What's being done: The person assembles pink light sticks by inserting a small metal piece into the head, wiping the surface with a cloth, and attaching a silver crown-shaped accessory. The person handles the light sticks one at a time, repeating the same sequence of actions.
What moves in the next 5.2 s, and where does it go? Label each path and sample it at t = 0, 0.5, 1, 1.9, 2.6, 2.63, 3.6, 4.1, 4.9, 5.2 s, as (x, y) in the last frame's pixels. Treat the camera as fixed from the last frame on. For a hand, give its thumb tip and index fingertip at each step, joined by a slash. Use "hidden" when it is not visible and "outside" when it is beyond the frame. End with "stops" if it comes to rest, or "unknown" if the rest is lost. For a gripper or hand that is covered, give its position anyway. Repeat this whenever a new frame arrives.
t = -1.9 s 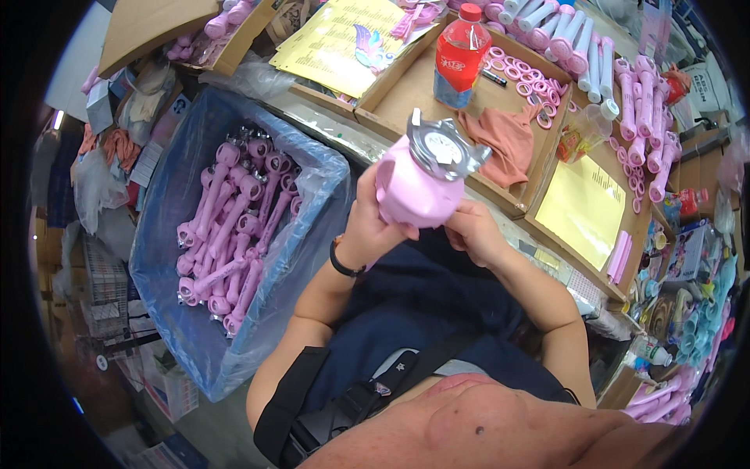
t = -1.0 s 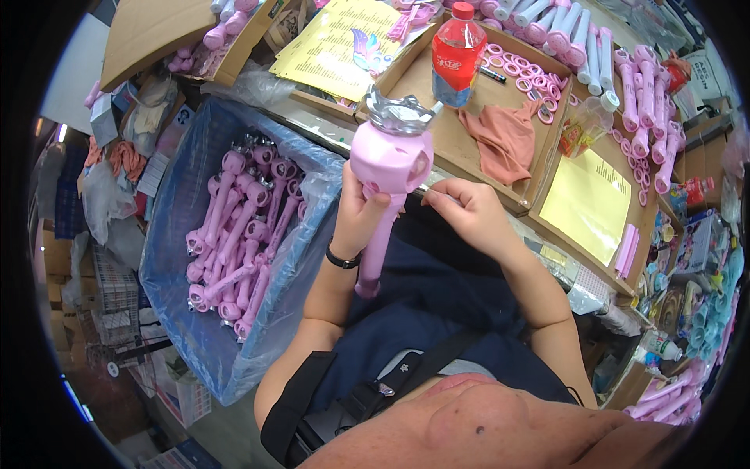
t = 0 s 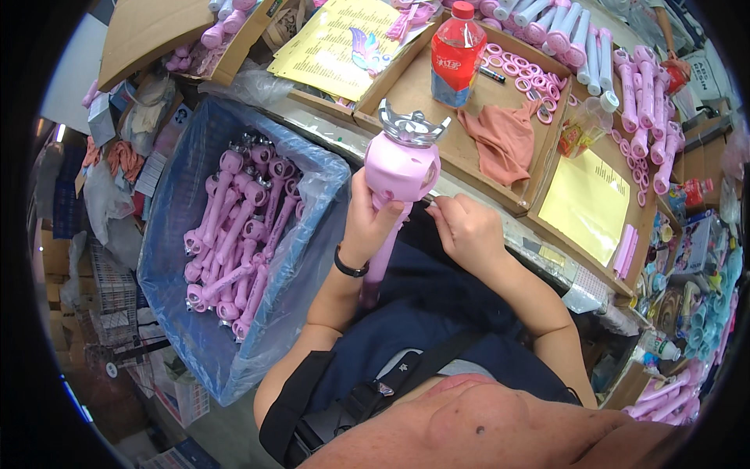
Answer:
pink light stick with silver crown: (398, 191) (401, 192) (410, 210) (361, 175) (399, 172) (398, 171) (387, 187) (402, 180) (415, 182) (420, 186)
thin white-handled pick tool: (430, 199) (426, 203) (430, 216) (435, 237) (446, 240) (447, 241) (451, 248) (454, 248) hidden hidden
left hand: (402, 203)/(380, 167) (413, 211)/(381, 169) (419, 241)/(381, 175) (300, 168)/(372, 125) (402, 180)/(406, 150) (397, 176)/(408, 149) (323, 162)/(374, 123) (367, 139)/(342, 116) (369, 137)/(348, 110) (372, 139)/(354, 109)
right hand: (434, 213)/(440, 205) (431, 212)/(432, 202) (433, 224)/(428, 240) (407, 258)/(422, 235) (413, 262)/(435, 249) (414, 262)/(436, 250) (422, 283)/(442, 259) (429, 265)/(449, 245) (480, 246)/(452, 251) (482, 249)/(456, 255)

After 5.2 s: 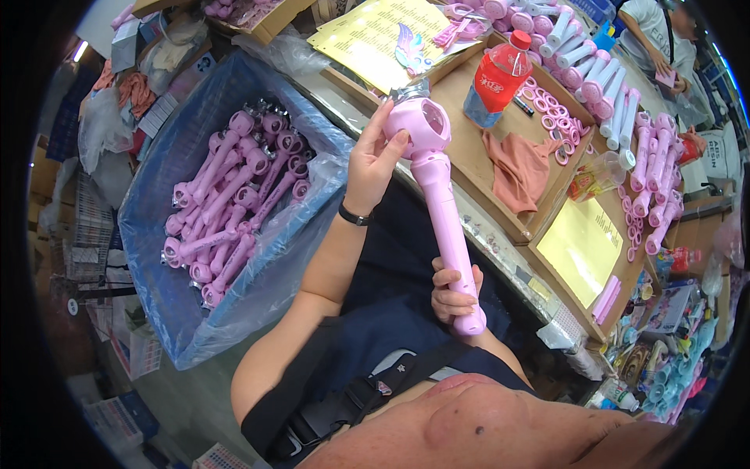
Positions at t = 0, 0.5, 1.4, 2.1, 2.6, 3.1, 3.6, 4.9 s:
pink light stick with silver crown: (437, 193) (432, 198) (403, 170) (420, 266) (427, 266) stops
thin white-handled pick tool: hidden hidden (576, 232) (551, 248) (551, 248) (551, 248) hidden hidden
small flat metal blade: hidden hidden hidden hidden hidden (546, 268) (502, 204) (494, 200)
left hand: (403, 136)/(391, 103) (405, 140)/(376, 109) (382, 83)/(443, 100) (426, 184)/(475, 205) (426, 183)/(476, 206) (435, 202)/(476, 231) stops
right hand: (480, 268)/(453, 268) (481, 271)/(437, 265) (569, 238)/(568, 240) (573, 270)/(579, 270) (521, 303)/(531, 288) (539, 276)/(545, 268) (513, 213)/(516, 208) (507, 211)/(513, 210)

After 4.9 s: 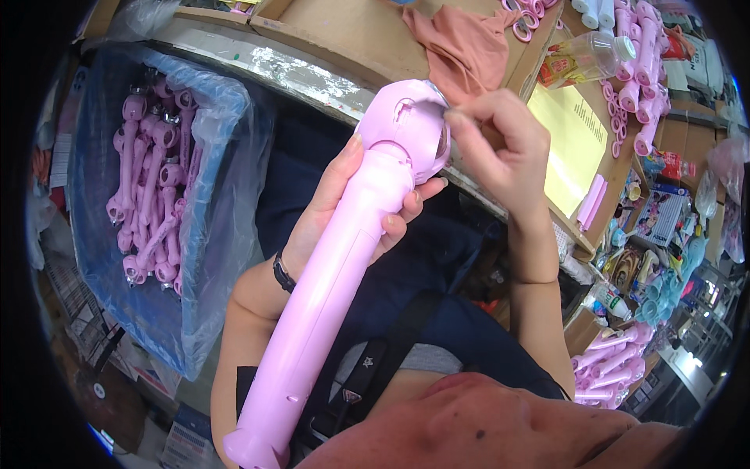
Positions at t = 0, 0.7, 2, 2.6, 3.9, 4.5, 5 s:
pink light stick with silver crown: (354, 229) (373, 238) (382, 236) stops
small flat metal blade: (431, 109) (440, 130) (440, 130) (427, 144) (443, 129) (440, 118) (441, 127)
left hand: (341, 132)/(417, 153) (354, 132)/(430, 148) (362, 130)/(434, 145) (360, 131)/(434, 149) (365, 129)/(437, 143) (361, 131)/(438, 150) (362, 130)/(436, 150)
right hand: (455, 123)/(463, 120) (456, 149)/(461, 141) (460, 145)/(463, 137) (456, 137)/(461, 131) (462, 133)/(466, 124) (458, 142)/(459, 131) (456, 143)/(459, 133)

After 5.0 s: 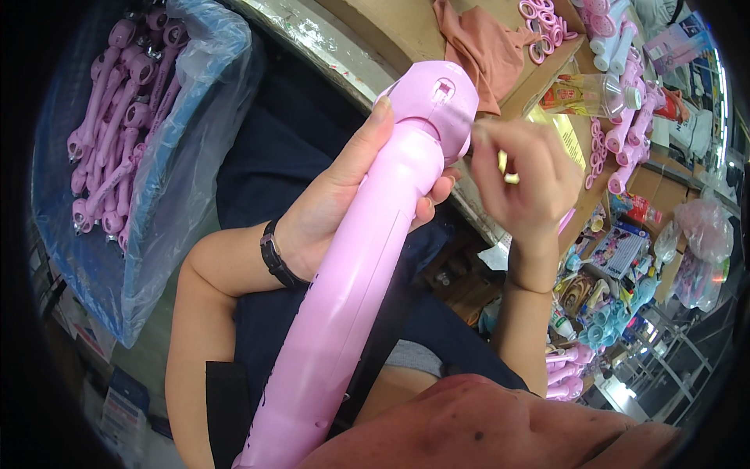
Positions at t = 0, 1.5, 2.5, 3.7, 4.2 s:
pink light stick with silver crown: (377, 220) (380, 222) (394, 225) (389, 244) (396, 253)
small flat metal blade: (461, 120) (456, 86) (445, 95) (475, 157) (453, 167)
left hand: (380, 100)/(447, 141) (383, 104)/(445, 142) (387, 154)/(405, 139) (411, 268)/(424, 254) (416, 268)/(430, 253)
right hand: (469, 139)/(479, 130) (473, 115)/(481, 113) (477, 100)/(484, 97) (474, 173)/(492, 164) (472, 176)/(487, 171)

